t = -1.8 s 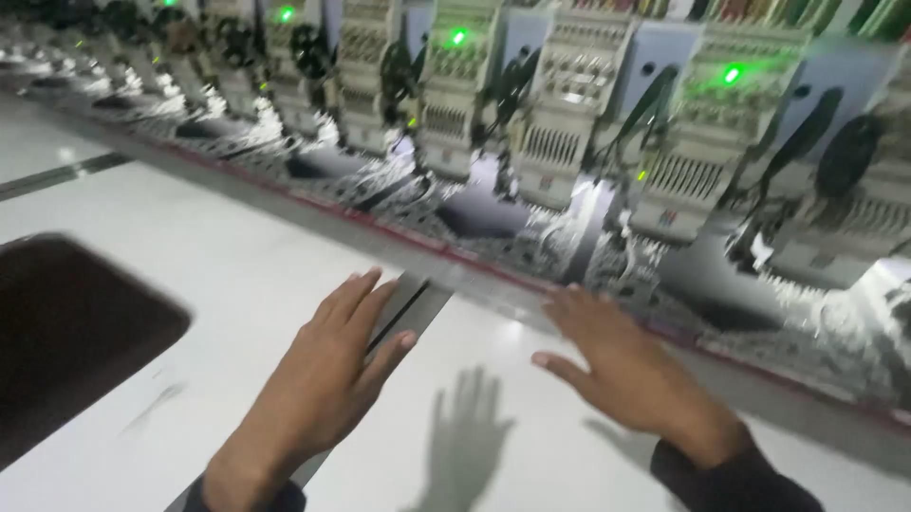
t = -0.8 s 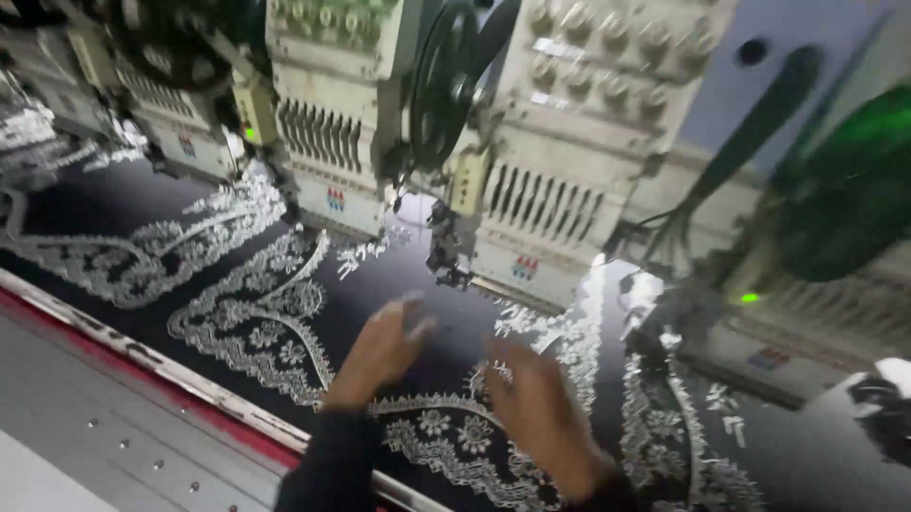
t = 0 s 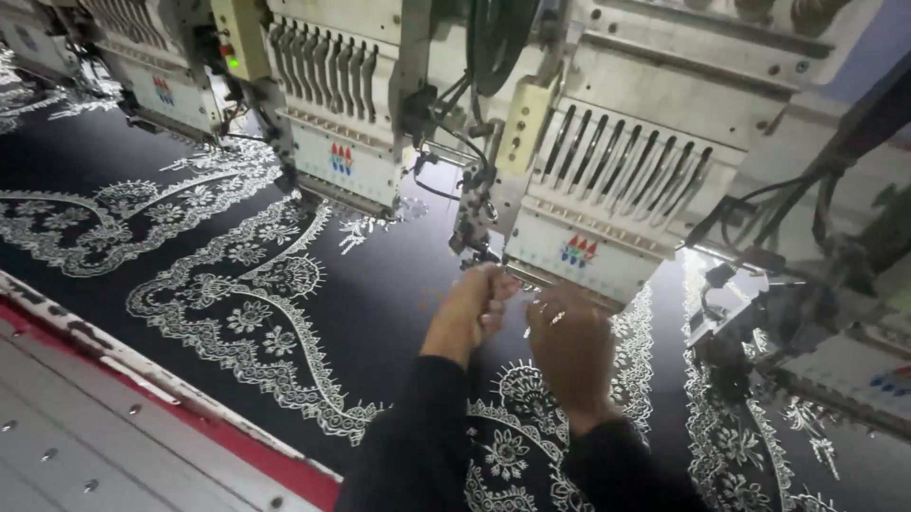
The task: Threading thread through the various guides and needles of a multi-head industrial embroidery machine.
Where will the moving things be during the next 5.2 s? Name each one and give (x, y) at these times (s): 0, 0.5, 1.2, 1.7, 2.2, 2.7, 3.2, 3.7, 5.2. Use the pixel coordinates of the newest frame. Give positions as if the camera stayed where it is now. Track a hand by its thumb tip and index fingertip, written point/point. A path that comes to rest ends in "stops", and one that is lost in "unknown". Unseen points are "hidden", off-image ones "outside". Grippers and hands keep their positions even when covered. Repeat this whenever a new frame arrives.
thin white embroidery thread: (518, 289) (516, 299) (517, 270) (498, 264) (501, 285) (499, 290) (513, 270) (515, 269) (485, 292)
left hand: (502, 272)/(510, 283) (507, 267)/(484, 279) (505, 249)/(517, 275) (465, 247)/(479, 284) (503, 270)/(497, 299) (498, 290)/(493, 303) (494, 268)/(501, 280) (503, 265)/(513, 285) (475, 299)/(474, 306)
right hand: (532, 302)/(536, 307) (525, 335)/(519, 326) (534, 282)/(531, 275) (526, 264)/(523, 258) (491, 305)/(491, 295) (498, 296)/(492, 285) (530, 260)/(528, 258) (534, 263)/(531, 258) (491, 312)/(487, 299)

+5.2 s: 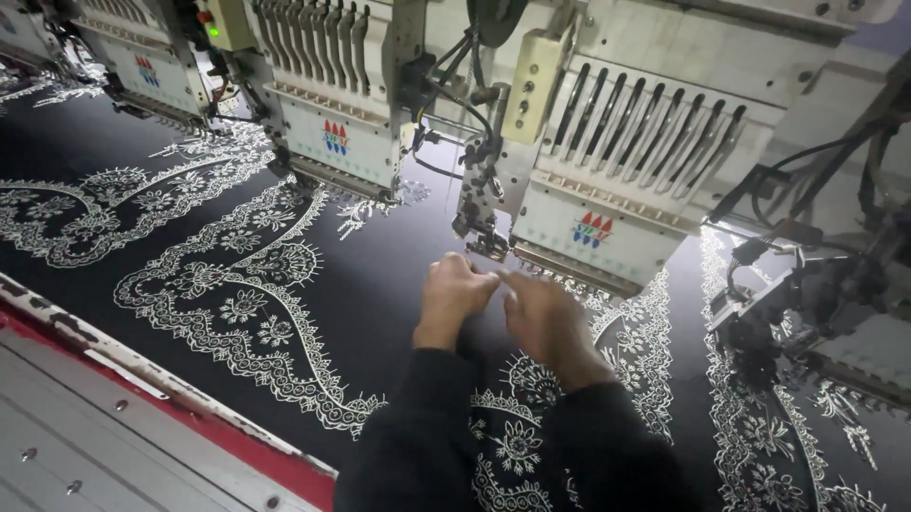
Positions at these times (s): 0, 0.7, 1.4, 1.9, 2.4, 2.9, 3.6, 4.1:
thin white embroidery thread: (498, 274) (506, 270) (510, 269) (513, 266) (516, 266) (502, 264) (495, 272) (484, 257)
left hand: (488, 282)/(486, 290) (500, 265)/(507, 265) (506, 269)/(512, 265) (510, 269)/(516, 260) (509, 267)/(520, 261) (486, 260)/(486, 264) (482, 277)/(485, 289) (452, 242)/(465, 249)
right hand: (504, 296)/(500, 283) (510, 277)/(518, 285) (514, 277)/(516, 279) (516, 276)/(519, 278) (521, 284)/(523, 269) (520, 291)/(516, 283) (508, 298)/(505, 295) (500, 304)/(507, 278)

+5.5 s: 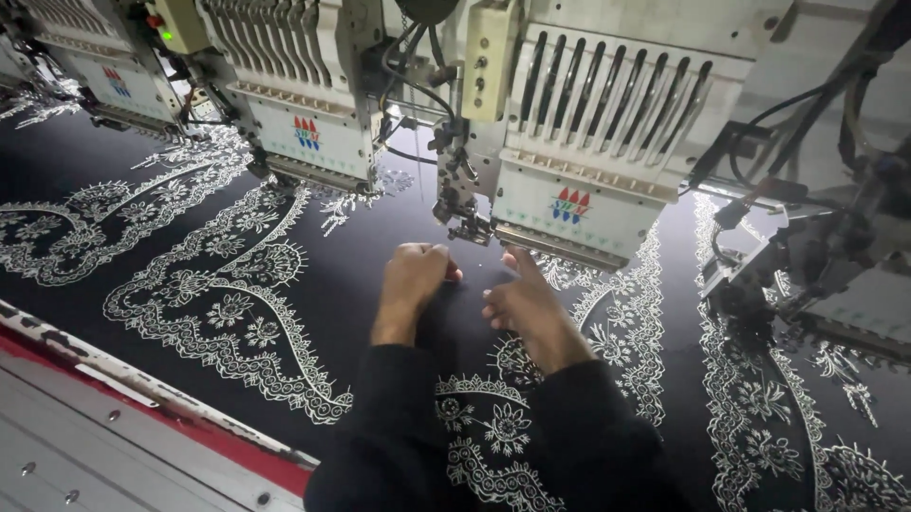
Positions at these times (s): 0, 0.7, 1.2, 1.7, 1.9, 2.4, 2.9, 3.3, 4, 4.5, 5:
thin white embroidery thread: (467, 262) (464, 247) (472, 262) (505, 265) (510, 243) (508, 239) hidden hidden hidden hidden hidden
left hand: (445, 258)/(459, 270) (462, 248)/(468, 276) (463, 273)/(457, 267) (498, 268)/(495, 278) (510, 221)/(523, 234) (504, 215)/(520, 210) (432, 322)/(440, 284) (393, 381)/(393, 381) unknown
right hand: (489, 293)/(512, 251) (493, 292)/(508, 250) (494, 292)/(514, 249) (516, 271)/(515, 260) (511, 277)/(508, 263) (498, 275)/(498, 270) (455, 306)/(445, 277) (434, 403)/(405, 360) unknown

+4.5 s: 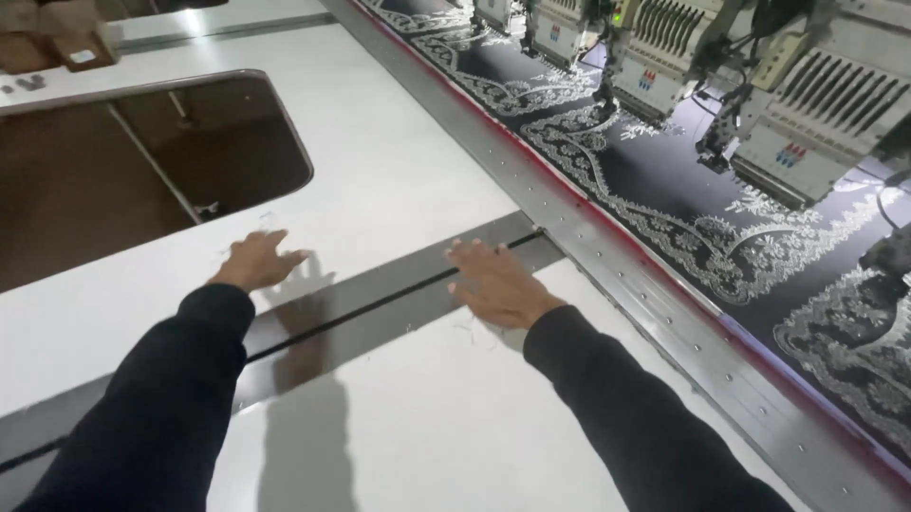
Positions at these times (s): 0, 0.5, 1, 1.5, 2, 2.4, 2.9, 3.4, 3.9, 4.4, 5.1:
left hand: (305, 246)/(287, 231) (360, 230)/(337, 223) outside/(477, 473) outside unknown
right hand: (446, 286)/(447, 254) (487, 258)/(470, 232) (474, 325)/(459, 290) outside/(52, 484) outside unknown

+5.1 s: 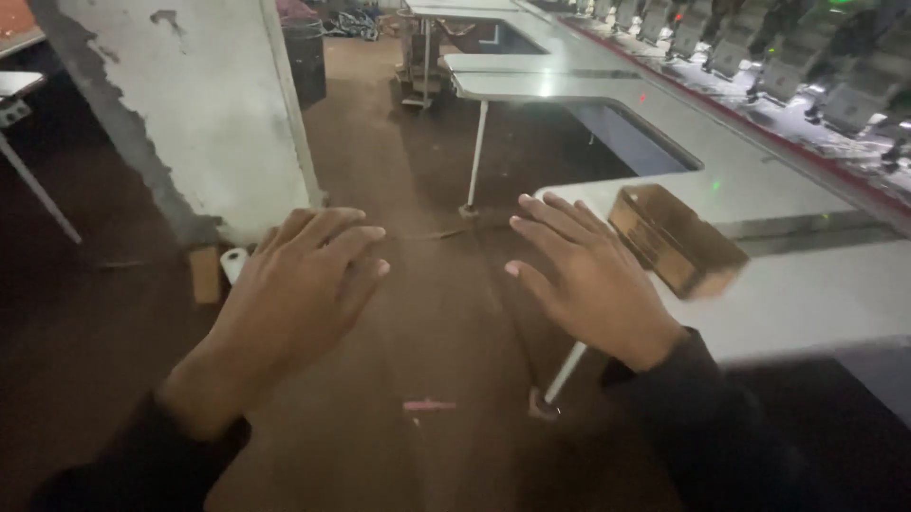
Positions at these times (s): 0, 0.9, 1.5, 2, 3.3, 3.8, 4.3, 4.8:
left hand: (378, 267)/(378, 236) (482, 265)/(478, 189) (511, 389)/(521, 272) (565, 198)/(592, 138) (805, 170)/(829, 165) (908, 214)/outside outside outside
right hand: (512, 269)/(512, 223) (593, 297)/(636, 216) (669, 433)/(713, 351) (636, 241)/(678, 208) (820, 197)/(853, 191) outside outside outside

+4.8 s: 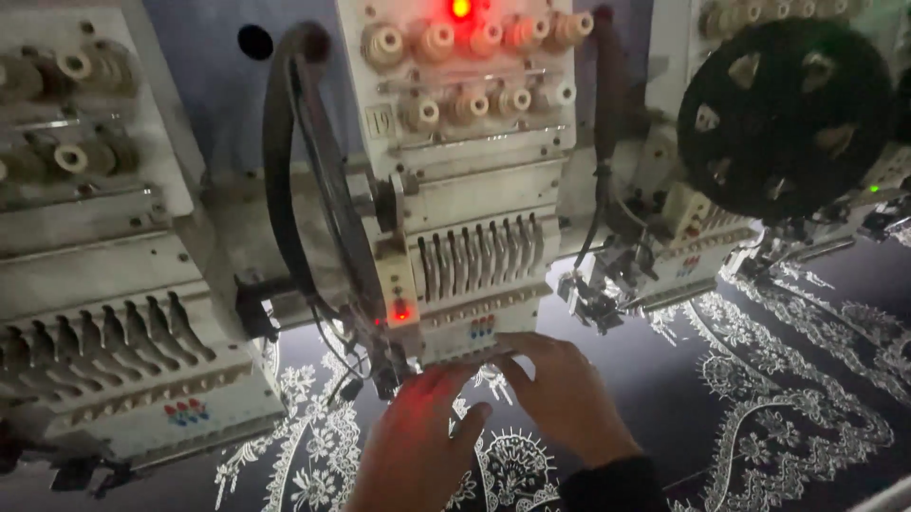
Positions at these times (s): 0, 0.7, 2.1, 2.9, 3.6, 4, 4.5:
thin white embroidery thread: hidden hidden (513, 250) (512, 217) (522, 280) (535, 245) (531, 190)
left hand: (482, 411)/(480, 356) (439, 417)/(443, 345) (493, 236)/(516, 218) (517, 210)/(534, 246) (508, 282)/(516, 310) (515, 261)/(517, 282) (505, 225)/(513, 237)
right hand: (499, 357)/(491, 345) (571, 337)/(560, 263) (518, 286)/(503, 292) (522, 254)/(508, 254) (531, 293)/(495, 279) (551, 254)/(536, 248) (548, 176)/(539, 163)

